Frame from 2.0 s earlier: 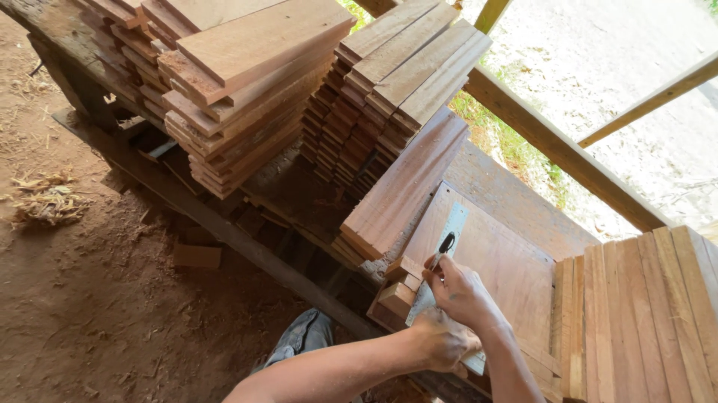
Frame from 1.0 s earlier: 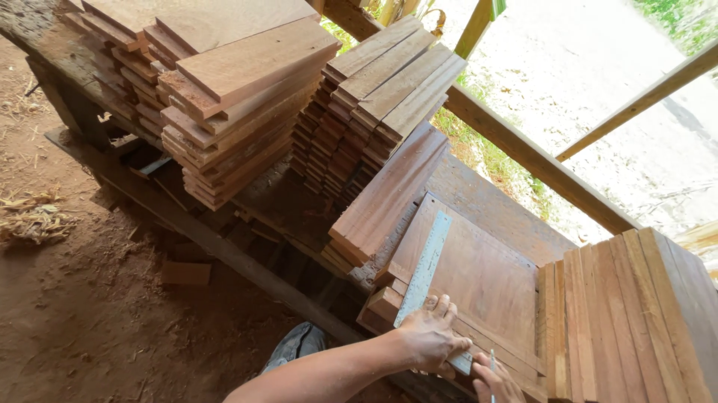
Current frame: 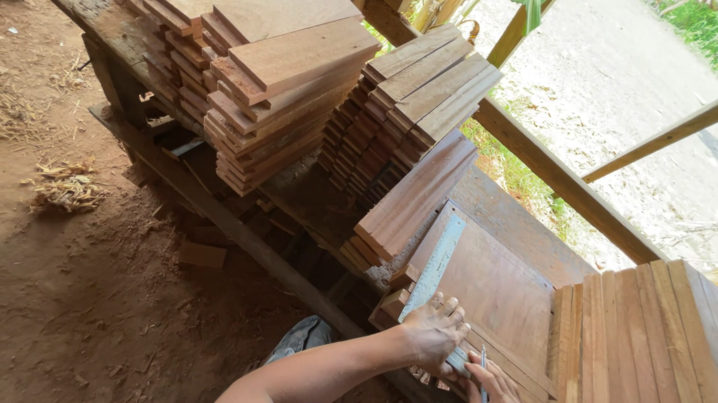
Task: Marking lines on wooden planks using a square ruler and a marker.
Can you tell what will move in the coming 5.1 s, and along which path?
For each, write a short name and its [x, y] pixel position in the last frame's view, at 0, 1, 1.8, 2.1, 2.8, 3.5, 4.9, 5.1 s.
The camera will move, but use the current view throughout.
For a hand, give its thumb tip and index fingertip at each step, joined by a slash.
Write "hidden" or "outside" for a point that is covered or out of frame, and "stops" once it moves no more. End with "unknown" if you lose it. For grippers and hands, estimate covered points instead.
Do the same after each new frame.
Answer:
metal square ruler: [429, 282] [430, 283] [430, 282] [429, 282] [430, 282] [424, 281] [426, 265] [426, 263]
marker with black cap: [484, 374] [489, 373] [489, 371] [489, 371] [491, 370] [520, 346] [428, 274] [427, 270]
left hand: [456, 381]/[462, 323] [459, 377]/[462, 326] [456, 375]/[459, 328] [456, 374]/[459, 328] [452, 373]/[457, 329] [452, 375]/[457, 352] [450, 368]/[443, 346] [449, 366]/[445, 346]
right hand: [467, 382]/[468, 368] [474, 382]/[473, 369] [474, 382]/[474, 368] [474, 381]/[474, 368] [473, 383]/[475, 366] [503, 338]/[504, 320] [409, 293]/[412, 296] [407, 292]/[410, 292]

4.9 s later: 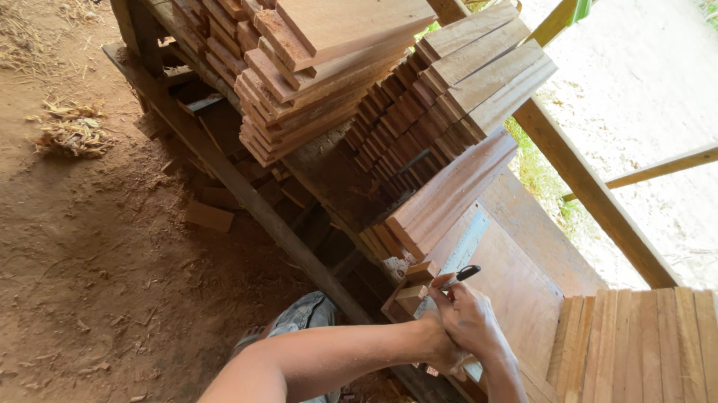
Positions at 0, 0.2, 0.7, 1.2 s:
marker with black cap: [458, 278] [458, 273] [467, 275] [470, 265]
right hand: [435, 295]/[436, 298] [434, 294]/[435, 294] [437, 291]/[434, 288] [442, 282]/[440, 279]

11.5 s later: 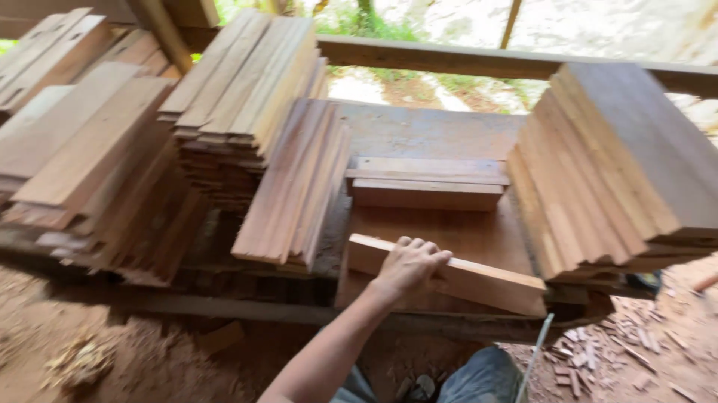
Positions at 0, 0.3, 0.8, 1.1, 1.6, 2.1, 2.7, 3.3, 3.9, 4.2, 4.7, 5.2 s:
metal square ruler: hidden hidden hidden hidden [501, 327] [506, 289] [510, 293] stops
marker with black cap: hidden hidden hidden hidden [523, 398] [511, 356] [502, 367] [502, 370] [500, 371] [502, 372] outside [556, 341]
short reddish wooden plank: [447, 274] [441, 261] [435, 285] [442, 301] [446, 293] stops
left hand: [443, 288]/[448, 258] [438, 282]/[442, 239] [436, 291]/[439, 273] [440, 314]/[447, 299] [450, 332]/[460, 275] [478, 352]/[510, 302] [469, 347]/[510, 308] stops

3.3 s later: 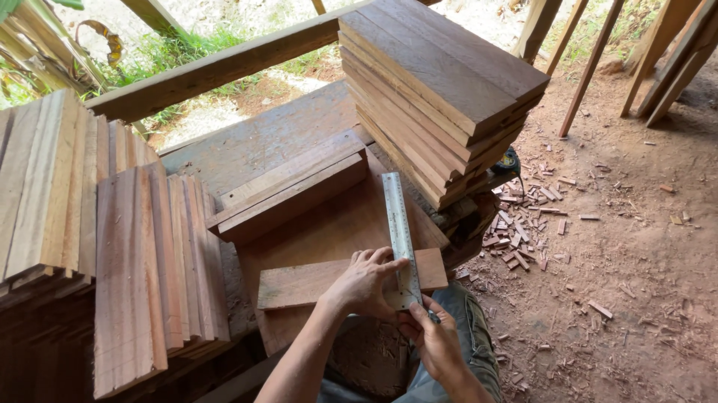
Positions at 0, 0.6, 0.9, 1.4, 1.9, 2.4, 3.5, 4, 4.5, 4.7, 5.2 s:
marker with black cap: [431, 315] [432, 316] [433, 316] [494, 339] [453, 266] [439, 291] [435, 296] [446, 296] stops
right hand: [414, 307]/[409, 297] [415, 308]/[410, 298] [416, 309]/[412, 297] [489, 314]/[462, 302] [442, 266]/[435, 261] [434, 292]/[428, 290] [420, 307]/[418, 307] [429, 304]/[422, 296] stops

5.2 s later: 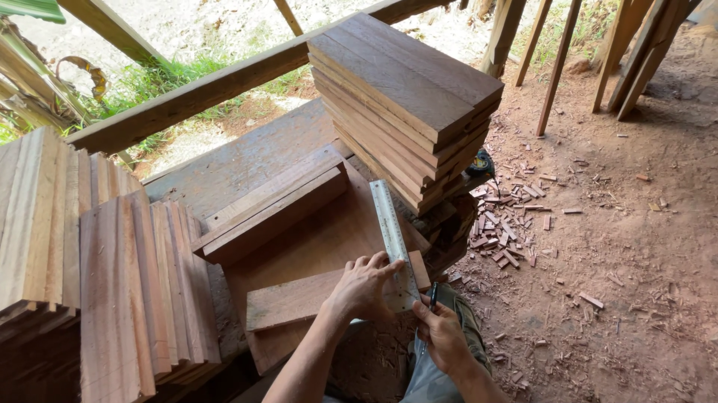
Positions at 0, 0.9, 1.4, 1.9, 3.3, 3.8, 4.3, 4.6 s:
metal square ruler: [395, 249] [395, 250] [395, 248] [396, 251] [441, 268] [319, 343] hidden hidden
marker with black cap: [433, 299] [453, 265] [431, 272] [439, 264] hidden outside hidden hidden
left hand: [386, 318]/[403, 261] [388, 319]/[402, 265] [389, 318]/[402, 266] [390, 318]/[403, 266] [299, 369]/[255, 350] [332, 402]/[340, 402] [268, 393]/[263, 373] [291, 380]/[252, 332]
right hand: [417, 305]/[409, 299] [446, 261]/[441, 256] [424, 272]/[421, 272] [429, 265]/[428, 260] [475, 322]/[459, 316] [370, 401]/[347, 382] unknown

